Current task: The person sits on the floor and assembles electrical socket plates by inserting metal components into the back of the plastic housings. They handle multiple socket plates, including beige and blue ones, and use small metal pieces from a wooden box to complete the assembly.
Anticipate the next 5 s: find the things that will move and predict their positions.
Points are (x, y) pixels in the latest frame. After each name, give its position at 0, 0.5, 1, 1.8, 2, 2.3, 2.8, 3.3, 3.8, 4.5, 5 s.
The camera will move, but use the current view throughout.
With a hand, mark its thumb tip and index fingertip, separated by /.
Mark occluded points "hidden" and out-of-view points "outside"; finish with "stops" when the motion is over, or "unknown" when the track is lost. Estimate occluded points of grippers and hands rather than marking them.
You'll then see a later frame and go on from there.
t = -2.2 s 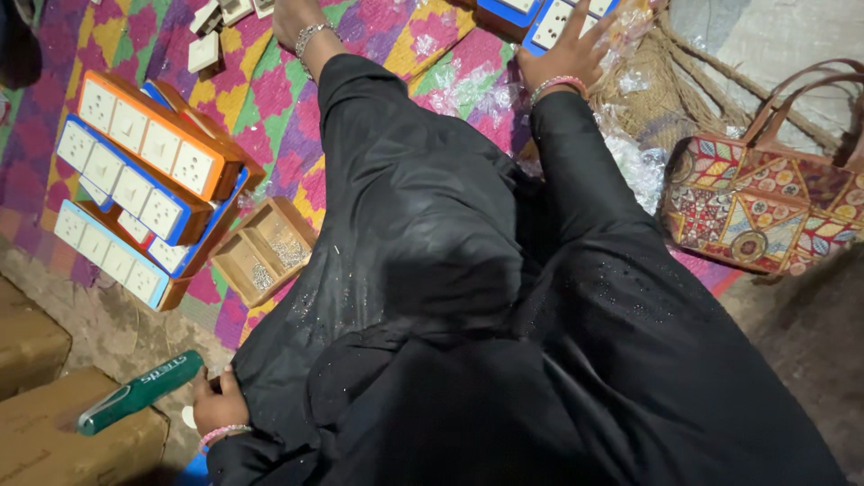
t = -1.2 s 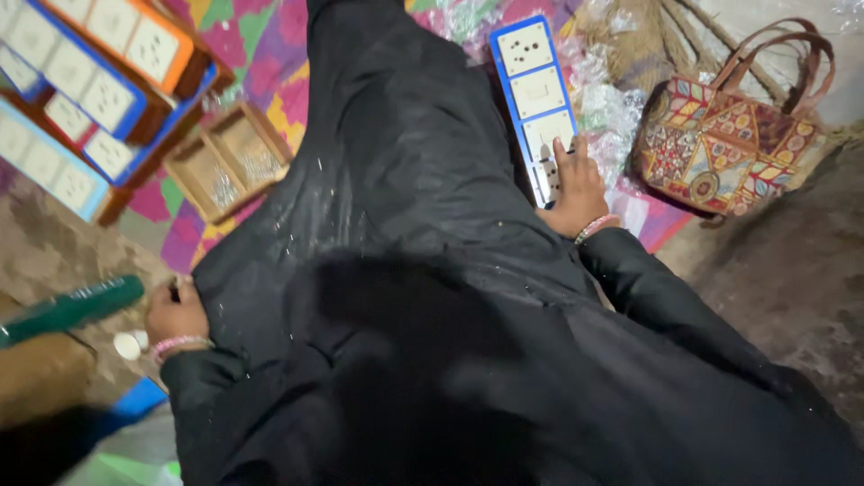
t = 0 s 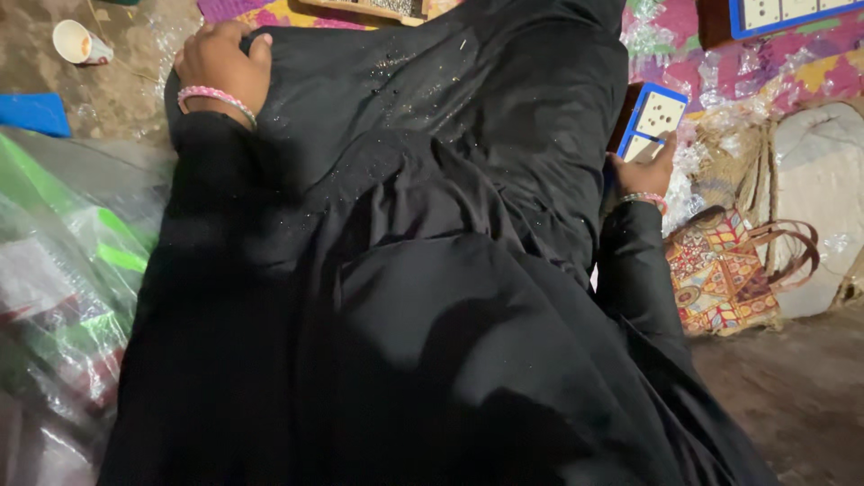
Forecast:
blue socket plate with white switches: (645, 142) (675, 145) (622, 111) (543, 87) (534, 82) (527, 76) (511, 79) (538, 67) (454, 54) (419, 44) (423, 48)
wooden socket housing box: (625, 121) (641, 76) stops
left hand: (262, 42)/(248, 37) (265, 35)/(247, 19) (459, 34)/(462, 26) outside outside (458, 24)/(476, 31) (459, 31)/(478, 33) (457, 6)/outside outside outside outside
right hand: (610, 154)/(677, 131) (637, 156)/(711, 125) (582, 156)/(640, 78) (523, 136)/(537, 45) (514, 130)/(522, 40) (500, 124)/(504, 36) (493, 118)/(510, 24) (570, 68)/(589, 13) (461, 121)/(487, 42) (381, 82)/outside (398, 66)/outside

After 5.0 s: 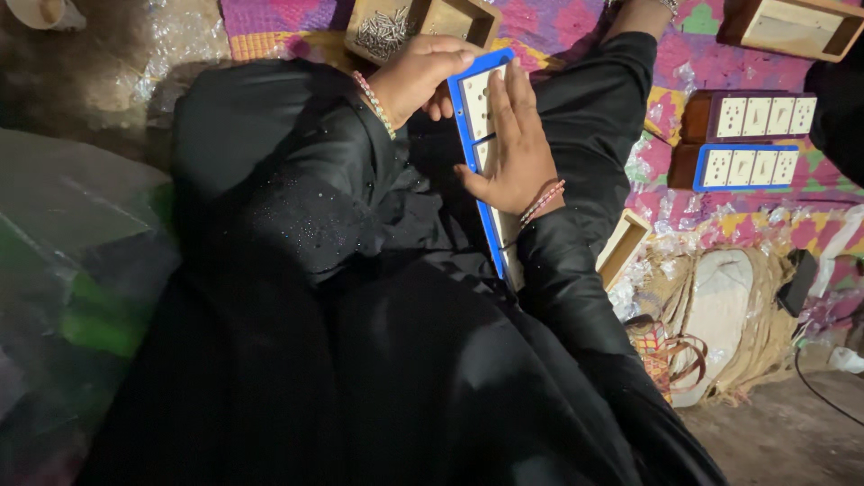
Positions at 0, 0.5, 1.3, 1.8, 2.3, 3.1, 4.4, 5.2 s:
blue socket plate with white switches: (495, 165) (544, 163) (566, 150) (553, 156) (547, 162) stops
left hand: (465, 53)/(485, 60) (460, 24)/(461, 29) (441, 70)/(439, 69) (511, 56)/(508, 54) (530, 61)/(527, 58) (531, 58)/(526, 57) (530, 55)/(524, 55) (528, 64)/(521, 60)
right hand: (461, 168)/(498, 70) (526, 144)/(566, 48) (583, 109)/(585, 48) (566, 118)/(569, 46) (555, 119)/(549, 52) (554, 121)/(545, 55) stops

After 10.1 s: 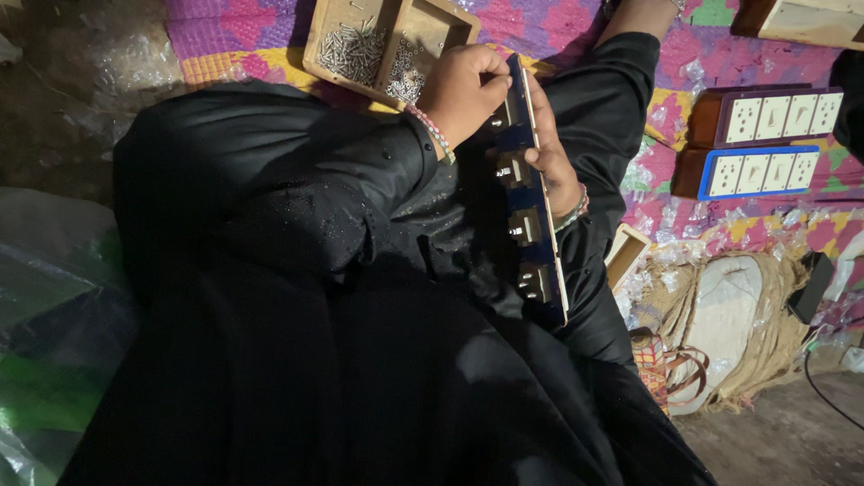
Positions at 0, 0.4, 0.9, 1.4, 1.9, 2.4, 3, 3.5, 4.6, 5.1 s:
left hand: (509, 77)/(503, 76) (511, 77)/(505, 78) (510, 77)/(503, 79) (511, 80)/(506, 78) (511, 79)/(504, 80) (496, 79)/(506, 73) (494, 84)/(508, 82) (495, 86)/(506, 83) (434, 83)/(430, 74) (508, 120)/(500, 118)

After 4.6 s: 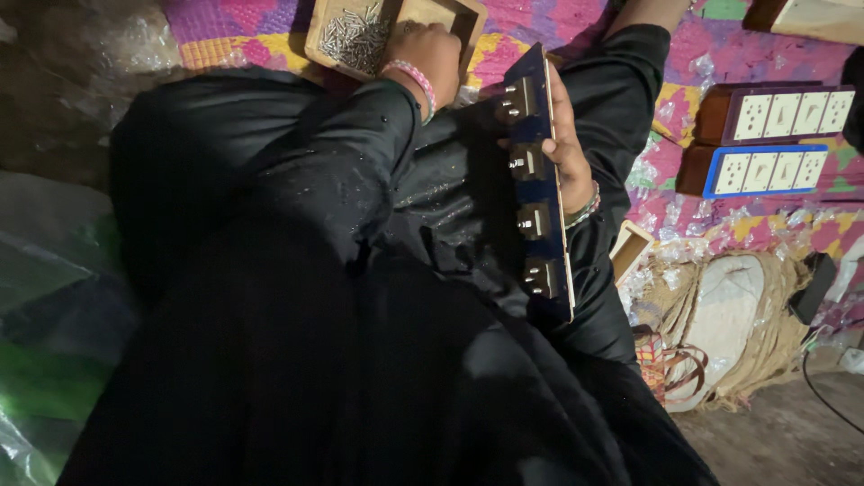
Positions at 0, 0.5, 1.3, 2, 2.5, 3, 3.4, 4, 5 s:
left hand: (443, 64)/(439, 54) (519, 104)/(511, 102) (527, 116)/(525, 107) (529, 116)/(527, 108) (529, 113)/(529, 108) (531, 118)/(523, 114) (533, 118)/(529, 117) (520, 112)/(527, 111) (524, 114)/(529, 119)
right hand: (546, 141)/(544, 61) (544, 139)/(543, 62) (544, 140)/(552, 107) stops

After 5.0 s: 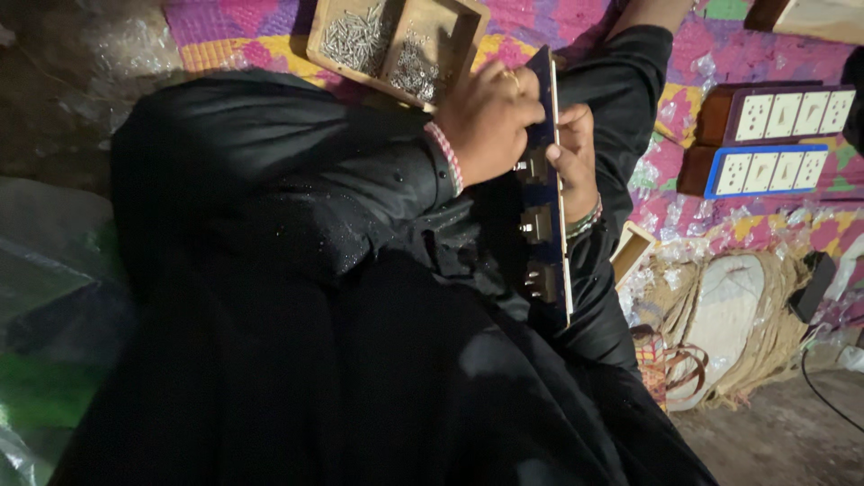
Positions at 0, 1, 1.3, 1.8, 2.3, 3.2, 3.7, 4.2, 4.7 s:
blue socket plate with white switches: (545, 189) (548, 187) (548, 188) (548, 187) (543, 200) (533, 195) (545, 200) (555, 202) (563, 197)
left hand: (529, 117)/(534, 122) (446, 69)/(438, 63) (449, 72)/(444, 64) (481, 62)/(475, 57) (499, 86)/(518, 86) (485, 78)/(506, 71) (497, 85)/(509, 85) (510, 80)/(504, 83) (523, 86)/(520, 83)
right hand: (555, 148)/(560, 114) (553, 146)/(559, 114) (554, 145)/(558, 114) (553, 146)/(556, 112) (523, 162)/(546, 124) (508, 155)/(536, 69) (531, 157)/(535, 79) (582, 151)/(559, 99) (605, 148)/(550, 117)

